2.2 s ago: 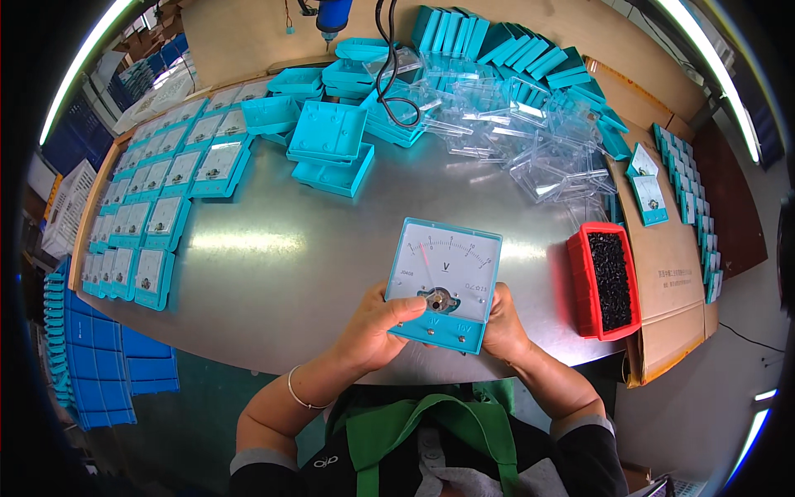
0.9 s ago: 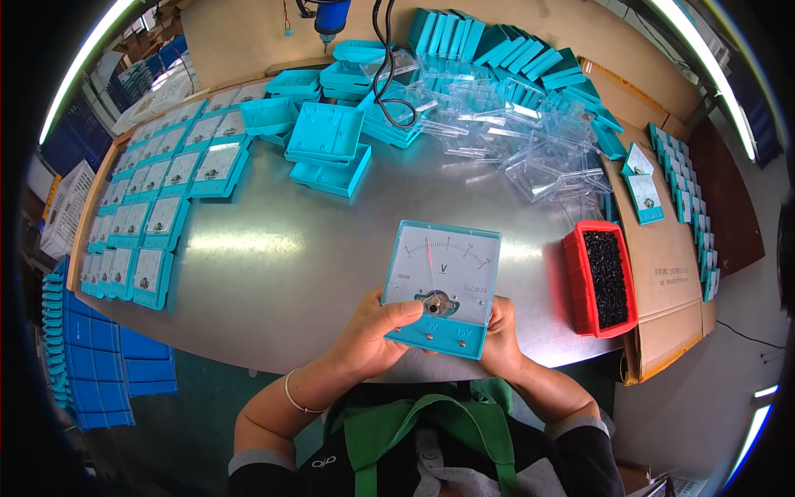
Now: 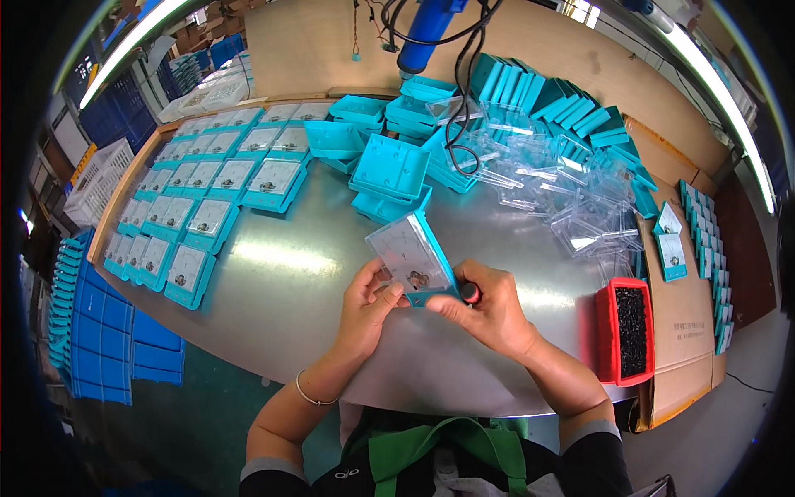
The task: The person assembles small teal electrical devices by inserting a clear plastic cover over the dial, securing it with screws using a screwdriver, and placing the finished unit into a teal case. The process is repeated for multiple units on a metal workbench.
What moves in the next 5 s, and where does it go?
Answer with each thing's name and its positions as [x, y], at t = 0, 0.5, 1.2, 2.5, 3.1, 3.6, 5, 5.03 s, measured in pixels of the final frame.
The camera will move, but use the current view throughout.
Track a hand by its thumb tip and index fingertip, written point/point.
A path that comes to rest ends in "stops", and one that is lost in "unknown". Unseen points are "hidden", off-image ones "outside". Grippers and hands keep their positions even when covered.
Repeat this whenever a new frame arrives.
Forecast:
teal plastic case: [393, 165] [389, 164] [502, 297] [482, 327] [288, 247] [277, 244] stops
left hand: [401, 286]/[394, 256] [358, 267]/[350, 231] [414, 306]/[421, 263] [481, 373]/[456, 283] [276, 250]/[261, 220] [314, 265]/[307, 225] [447, 312]/[463, 304] [448, 317]/[460, 307]
right hand: [438, 291]/[461, 291] [396, 213]/[401, 201] [534, 294]/[537, 289] [468, 378]/[478, 298] [504, 329]/[498, 293] [652, 262]/[658, 258] [521, 319]/[517, 301] [531, 311]/[524, 298]

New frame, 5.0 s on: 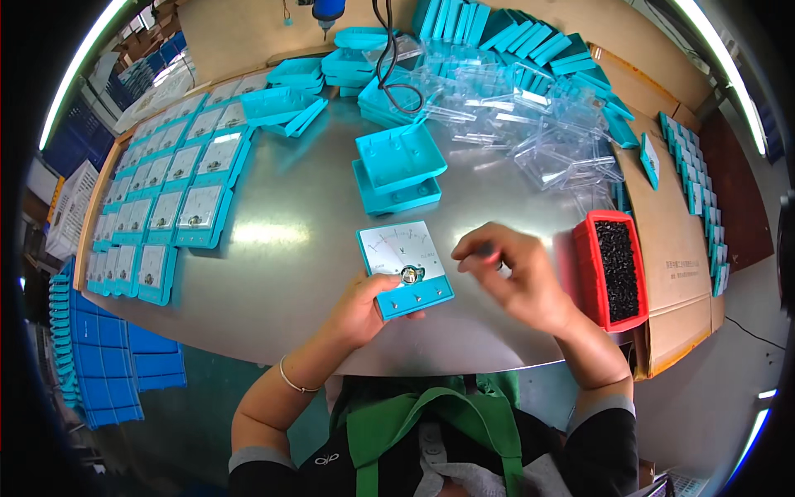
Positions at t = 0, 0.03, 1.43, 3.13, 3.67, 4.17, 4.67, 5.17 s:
left hand: [396, 265]/[417, 254] [397, 270]/[414, 257] [409, 286]/[410, 261] [444, 268]/[444, 252] [398, 254]/[395, 231] [376, 259]/[373, 237] stops
right hand: [474, 263]/[467, 243] [483, 253]/[474, 239] [519, 190]/[523, 165] [610, 276]/[611, 270] [616, 277]/[619, 272] [616, 276]/[620, 273] [622, 274]/[627, 267] [481, 305]/[475, 297]

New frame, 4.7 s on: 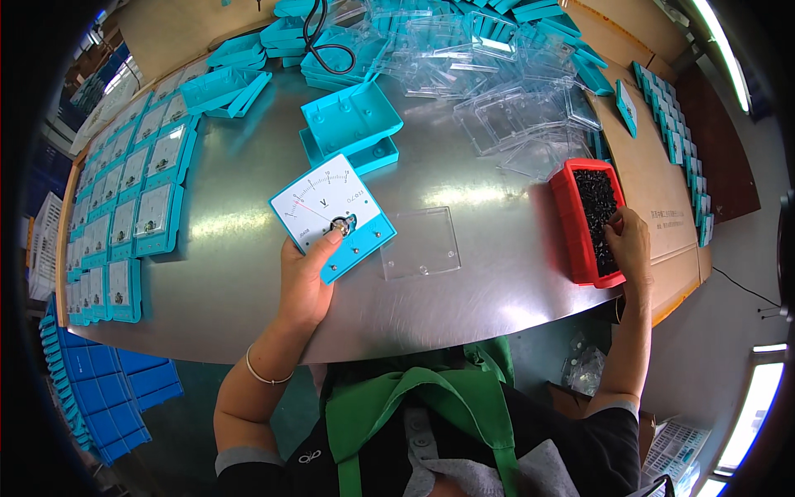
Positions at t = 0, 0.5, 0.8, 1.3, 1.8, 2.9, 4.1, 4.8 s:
left hand: [336, 235]/[334, 211] [339, 236]/[337, 213] [343, 241]/[341, 217] [346, 242]/[344, 219] [339, 237]/[337, 214] [368, 234]/[373, 215] [346, 241]/[391, 239] [393, 291]/[402, 251]
right hand: [609, 226]/[613, 219] [460, 270]/[452, 263] [445, 271]/[433, 266] [438, 272]/[434, 270] [427, 270]/[415, 244] [426, 255]/[434, 246] [430, 282]/[414, 234] [455, 258]/[443, 250]

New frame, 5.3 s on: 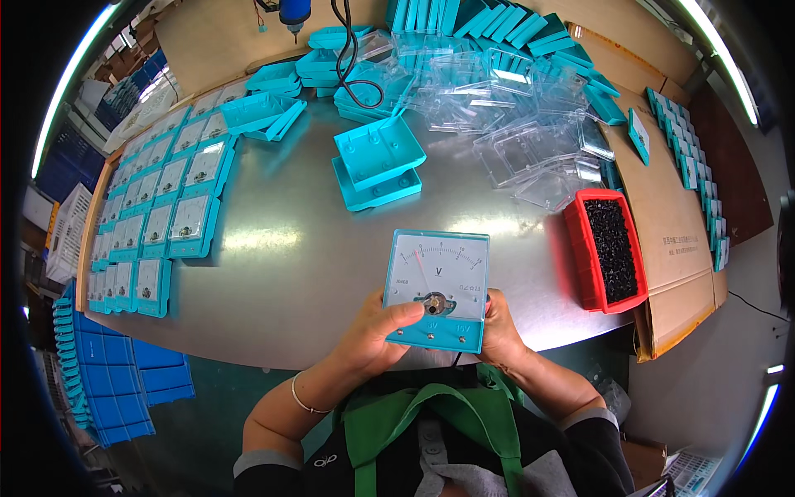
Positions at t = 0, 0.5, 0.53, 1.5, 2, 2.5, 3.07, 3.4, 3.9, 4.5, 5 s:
left hand: [417, 308]/[437, 277] [414, 310]/[436, 284] [414, 309]/[437, 284] [415, 308]/[434, 287] [418, 310]/[437, 289] [408, 308]/[426, 285] [350, 244]/[324, 195] [339, 263]/[315, 199] [367, 277]/[360, 216] [385, 287]/[374, 226] [416, 309]/[368, 226]
right hand: [442, 318]/[437, 304] [439, 323]/[435, 310] [440, 321]/[436, 310] [440, 324]/[434, 314] [440, 325]/[434, 312] [452, 311]/[440, 305] [380, 236]/[379, 217] [437, 187]/[438, 171] [452, 285]/[450, 225] [435, 294]/[415, 239] [402, 328]/[397, 238]

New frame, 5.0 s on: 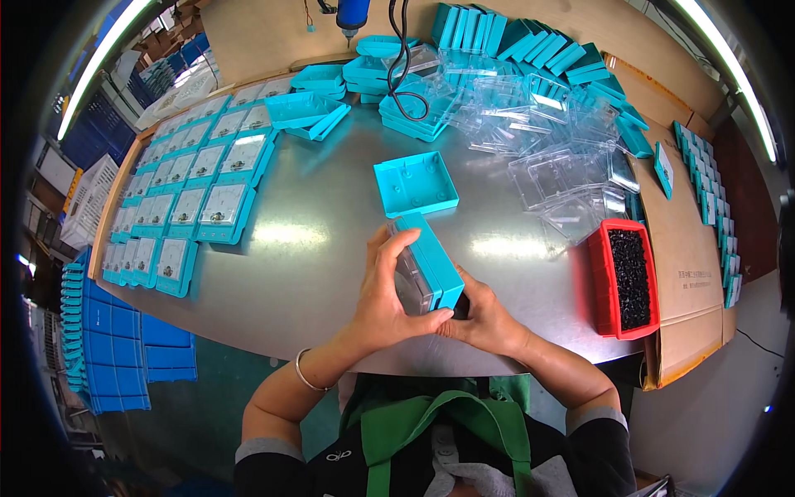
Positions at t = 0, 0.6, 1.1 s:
left hand: [445, 318]/[411, 233] [251, 270]/[225, 233] [317, 145]/[320, 129]
right hand: [430, 334]/[434, 248] [490, 282]/[480, 254] [493, 277]/[481, 257]

